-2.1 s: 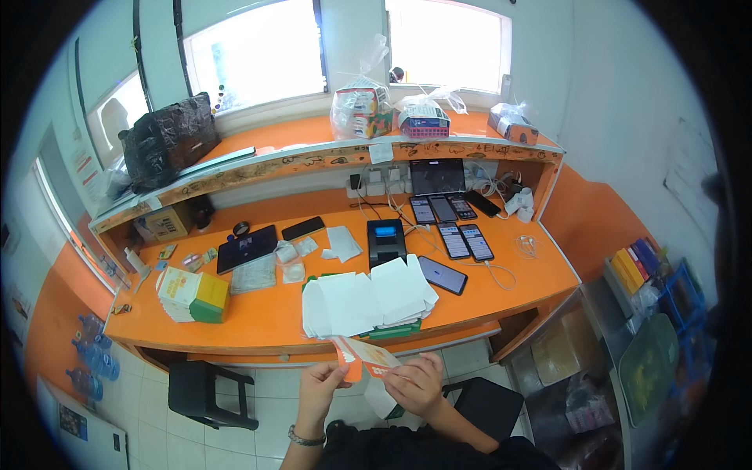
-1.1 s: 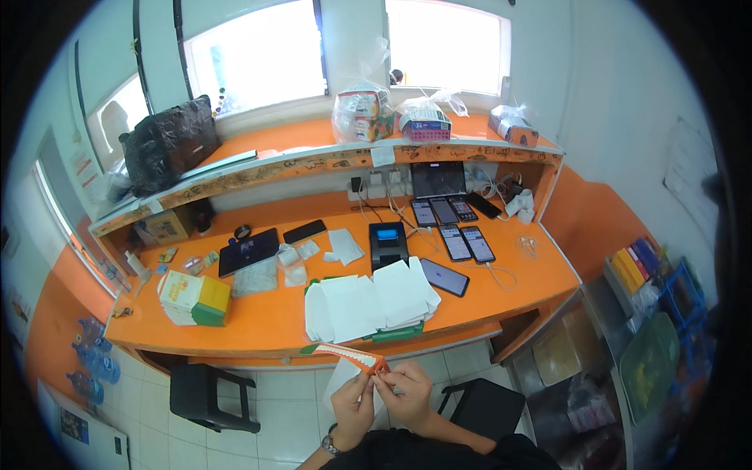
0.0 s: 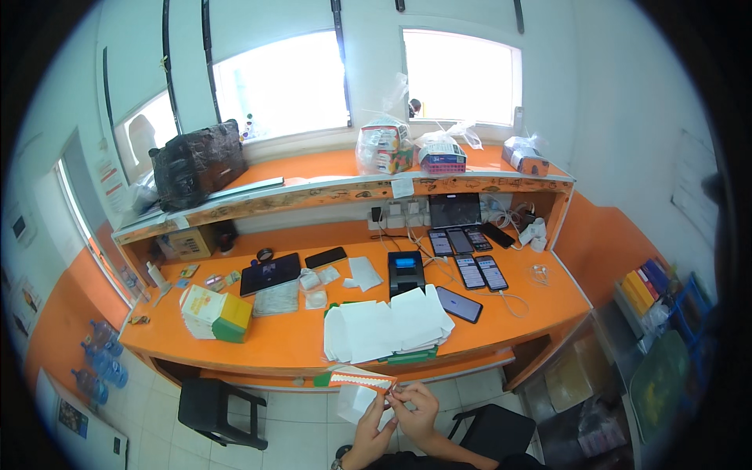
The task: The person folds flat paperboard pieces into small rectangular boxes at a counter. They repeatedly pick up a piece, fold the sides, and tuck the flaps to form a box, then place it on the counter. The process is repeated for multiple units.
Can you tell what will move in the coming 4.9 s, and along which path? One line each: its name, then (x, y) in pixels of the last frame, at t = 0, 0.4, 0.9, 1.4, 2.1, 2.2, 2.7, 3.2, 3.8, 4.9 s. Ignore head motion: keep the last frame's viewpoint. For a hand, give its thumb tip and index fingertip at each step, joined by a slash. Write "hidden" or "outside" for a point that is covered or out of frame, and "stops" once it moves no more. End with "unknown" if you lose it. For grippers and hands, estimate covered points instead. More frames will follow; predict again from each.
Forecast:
printed paperboard box: (357, 388) (354, 394) (386, 405) (396, 385) (386, 384) (384, 379) (386, 395) (392, 428) stops
left hand: (397, 419)/(380, 385) (353, 401)/(362, 393) (341, 392)/(335, 381) (374, 408)/(366, 409) (363, 411)/(376, 392) (365, 411)/(379, 394) (371, 417)/(383, 402) (372, 414)/(375, 398) (376, 429)/(382, 389) (378, 418)/(380, 410)
right hand: (388, 397)/(392, 393) (373, 409)/(366, 399) (403, 392)/(400, 387) (389, 413)/(388, 409) (382, 416)/(380, 414) (383, 415)/(382, 413) (385, 419)/(385, 413) (378, 412)/(375, 417) (382, 418)/(383, 426) (404, 406)/(406, 403)

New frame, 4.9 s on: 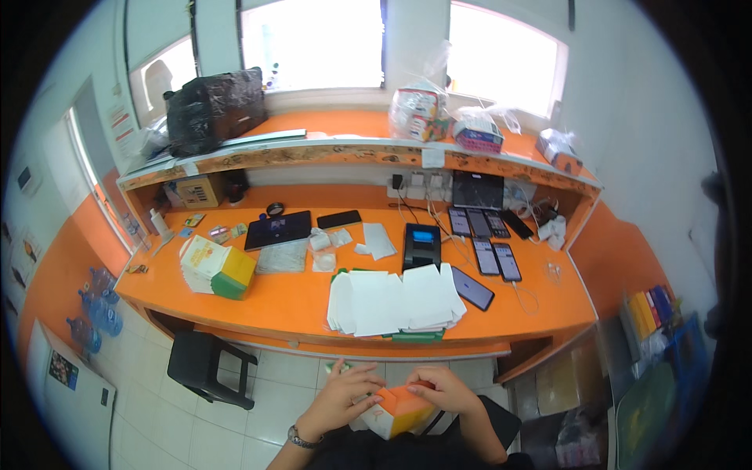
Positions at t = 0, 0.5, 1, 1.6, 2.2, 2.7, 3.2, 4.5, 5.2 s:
printed paperboard box: (395, 411) (405, 411) (373, 389) (265, 364) (231, 356) (217, 320) (247, 308) (291, 280) (218, 263)
left hand: (378, 400)/(381, 391) (390, 401)/(389, 396) (371, 376)/(374, 374) (280, 362)/(280, 363) (239, 361)/(242, 359) (199, 315)/(205, 298) (242, 315)/(252, 298) (269, 269)/(283, 250) (220, 268)/(223, 262)
right hand: (407, 390)/(409, 387) (417, 402)/(418, 393) (383, 383)/(380, 374) (270, 365)/(267, 359) (244, 360)/(245, 348) (243, 317)/(246, 319) (255, 305)/(257, 298) (287, 283)/(306, 264) (229, 275)/(244, 255)

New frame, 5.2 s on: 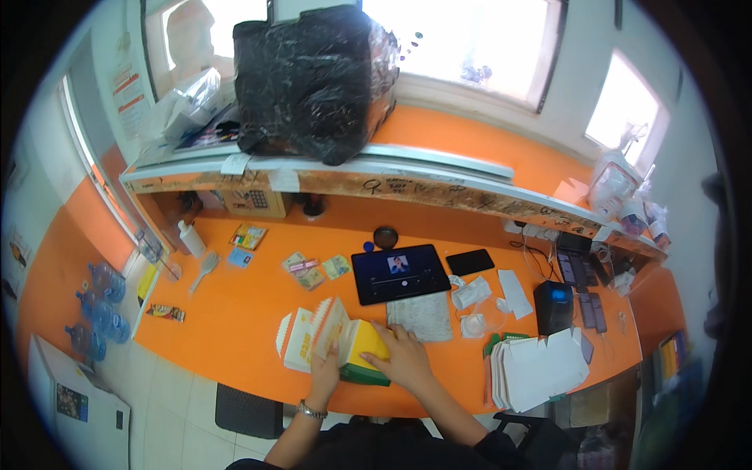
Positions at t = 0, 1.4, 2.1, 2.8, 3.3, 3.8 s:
printed paperboard box: (330, 331) (325, 365) (335, 370) (339, 353) hidden hidden
stack of folded yellow-green boxes: (350, 350) (345, 377) (350, 378) (352, 360) (347, 355) (362, 360)
left hand: (340, 344)/(335, 327) (357, 362)/(359, 343) (322, 352)/(322, 338) (322, 334)/(323, 322) (314, 331)/(307, 304) (480, 393)/(486, 377)
right hand: (364, 358)/(377, 322) (355, 366)/(362, 356) (355, 360)/(363, 357) (358, 337)/(361, 333) (494, 375)/(509, 367) (489, 384)/(503, 369)

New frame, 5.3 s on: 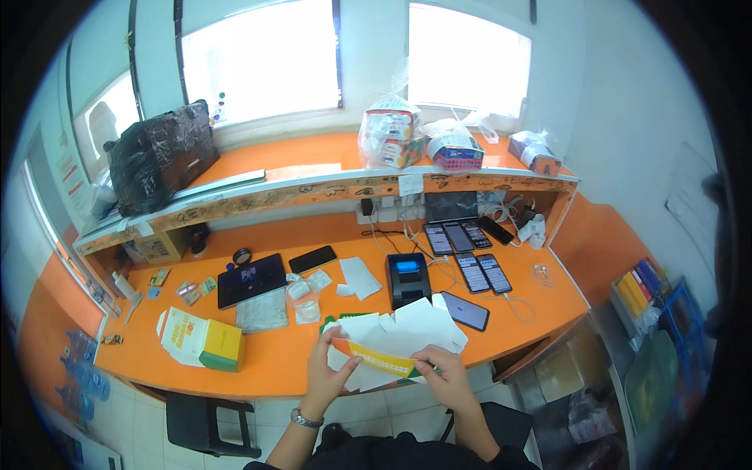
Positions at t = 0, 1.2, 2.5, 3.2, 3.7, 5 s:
printed paperboard box: (378, 360) (335, 407) outside (305, 437) (320, 409) (317, 432)
left hand: (356, 357)/(340, 333) (317, 431)/(323, 423) outside (323, 459)/(324, 455) (340, 437)/(339, 432) (340, 439)/(341, 433)
right hand: (418, 363)/(413, 363) (336, 457)/(346, 444) outside (323, 463)/(335, 466) (351, 439)/(357, 437) (351, 442)/(353, 439)

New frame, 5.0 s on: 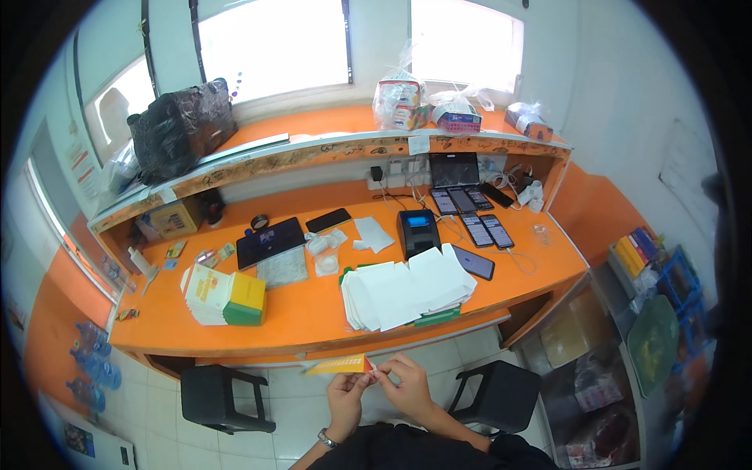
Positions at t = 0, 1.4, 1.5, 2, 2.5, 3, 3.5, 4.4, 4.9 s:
printed paperboard box: (343, 367) (382, 388) (382, 393) (381, 392) (381, 393) (385, 399) (382, 399) (391, 405) (383, 361)
left hand: (366, 374)/(366, 368) (376, 373)/(370, 368) (376, 375)/(368, 376) (379, 380)/(376, 379) (378, 383)/(380, 381) (380, 391)/(393, 382) (377, 391)/(389, 377) (390, 404)/(385, 402) (366, 405)/(363, 399)
right hand: (377, 373)/(379, 370) (395, 387)/(392, 379) (397, 385)/(395, 377) (393, 383)/(391, 378) (395, 382)/(394, 381) (396, 387)/(396, 386) (393, 387)/(393, 385) (395, 398)/(396, 398) (461, 387)/(482, 376)

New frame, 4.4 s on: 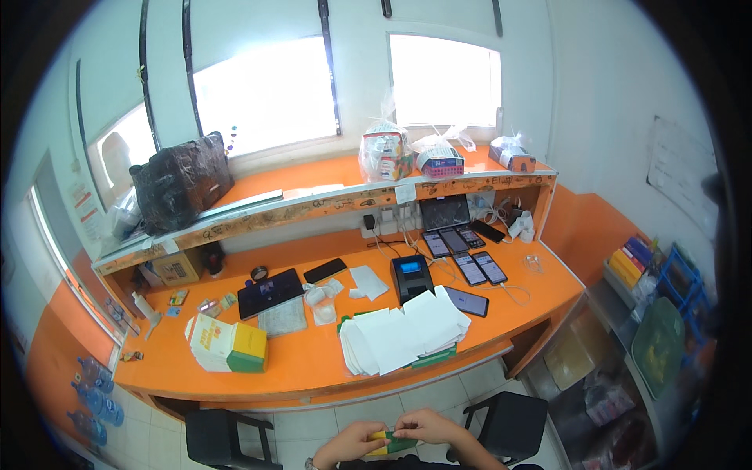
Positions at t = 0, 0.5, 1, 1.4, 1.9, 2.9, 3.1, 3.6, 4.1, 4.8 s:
printed paperboard box: (391, 443) (378, 402) (348, 418) (341, 411) (335, 422) (362, 408) (339, 408) (335, 404) (385, 395) (354, 389)
left hand: (390, 441)/(386, 440) (364, 443)/(360, 438) (372, 433)/(375, 420) (356, 417)/(351, 407) (374, 421)/(366, 412) (382, 420)/(378, 414) (379, 421)/(376, 415) (379, 425)/(377, 421) (366, 404)/(375, 404) (353, 403)/(355, 395)
right hand: (395, 436)/(397, 436) (453, 422)/(473, 410) (400, 424)/(387, 409) (393, 428)/(379, 420) (394, 419)/(395, 409) (402, 407)/(403, 400) (385, 409)/(384, 403) (361, 419)/(358, 407) (400, 411)/(396, 405) (385, 400)/(388, 397)

